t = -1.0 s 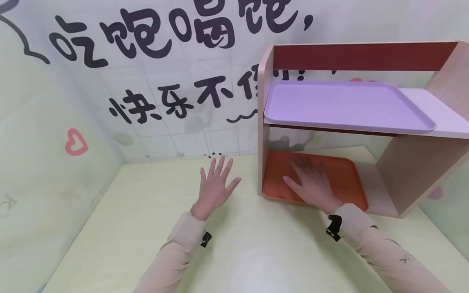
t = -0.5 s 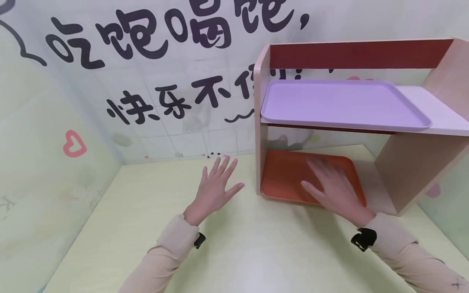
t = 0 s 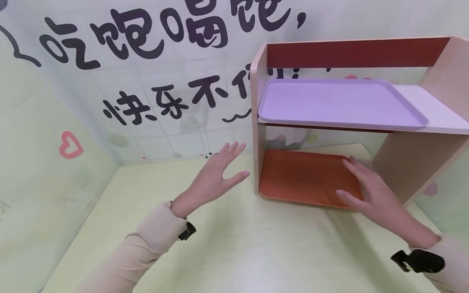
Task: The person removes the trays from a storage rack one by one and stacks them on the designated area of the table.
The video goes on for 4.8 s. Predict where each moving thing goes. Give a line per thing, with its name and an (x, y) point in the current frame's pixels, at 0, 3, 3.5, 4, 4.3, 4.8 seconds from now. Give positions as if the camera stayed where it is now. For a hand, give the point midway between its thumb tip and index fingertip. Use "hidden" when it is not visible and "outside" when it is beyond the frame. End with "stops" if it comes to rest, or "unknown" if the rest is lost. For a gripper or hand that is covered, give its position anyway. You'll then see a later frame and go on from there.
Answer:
wooden two-tier storage rack: (358, 129) (346, 131) (320, 133) (286, 133) (267, 132) (241, 131)
purple tray: (336, 102) (324, 104) (296, 106) (263, 109) (244, 109) (219, 110)
orange tray: (309, 177) (304, 180) (285, 181) (260, 182) (246, 182) (229, 181)
left hand: (239, 159) (237, 90) (207, 96) (172, 102) (151, 104) (127, 103)

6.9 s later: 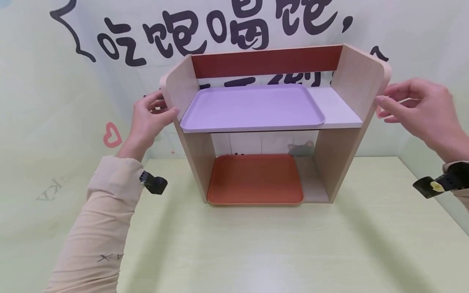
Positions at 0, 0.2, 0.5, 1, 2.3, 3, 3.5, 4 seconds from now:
purple tray: (252, 108) (252, 108) (252, 108) (252, 108) (253, 109) (257, 114) (259, 117) (261, 120)
right hand: (370, 101) (350, 111) (323, 116) (312, 111) (313, 115) (319, 125) (322, 132) (323, 136)

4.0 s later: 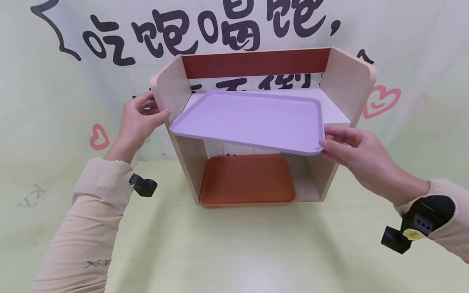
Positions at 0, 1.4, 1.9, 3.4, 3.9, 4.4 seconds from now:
purple tray: (254, 120) (254, 121) (255, 121) (259, 129) (259, 130) (263, 133)
right hand: (314, 136) (318, 123) (314, 114) (318, 122) (318, 118) (321, 121)

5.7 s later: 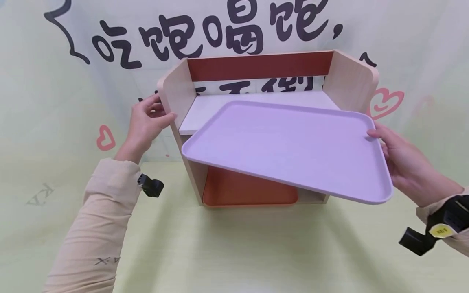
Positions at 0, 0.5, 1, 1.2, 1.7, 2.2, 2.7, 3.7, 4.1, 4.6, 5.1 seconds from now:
purple tray: hidden hidden (279, 196) (275, 204) (267, 226) (262, 240) (261, 244) (258, 247) stops

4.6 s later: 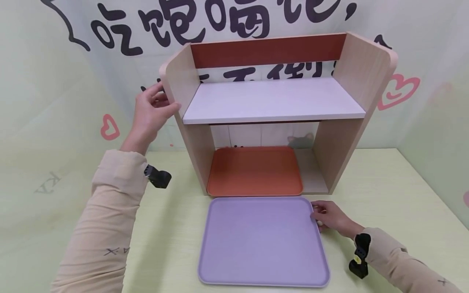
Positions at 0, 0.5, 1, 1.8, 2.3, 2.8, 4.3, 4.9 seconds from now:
orange tray: (255, 171) (255, 171) (255, 171) (255, 171) (255, 171) (256, 175) (264, 195) (264, 195)
right hand: (302, 211) (302, 212) (303, 208) (296, 183) (292, 184) (294, 192) (298, 230) (308, 204)

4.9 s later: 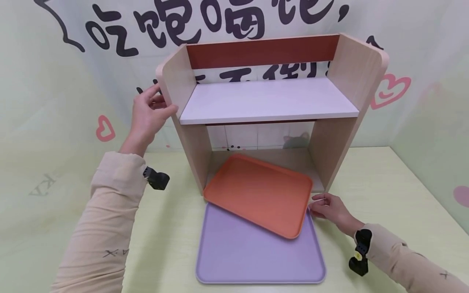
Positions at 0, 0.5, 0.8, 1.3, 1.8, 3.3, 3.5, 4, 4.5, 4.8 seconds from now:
orange tray: (262, 195) (262, 195) (261, 195) (261, 194) (262, 194) (267, 207) (266, 215) (263, 233) stops
right hand: (304, 203) (302, 192) (301, 191) (302, 190) (303, 188) (311, 190) (309, 195) (303, 203) stops

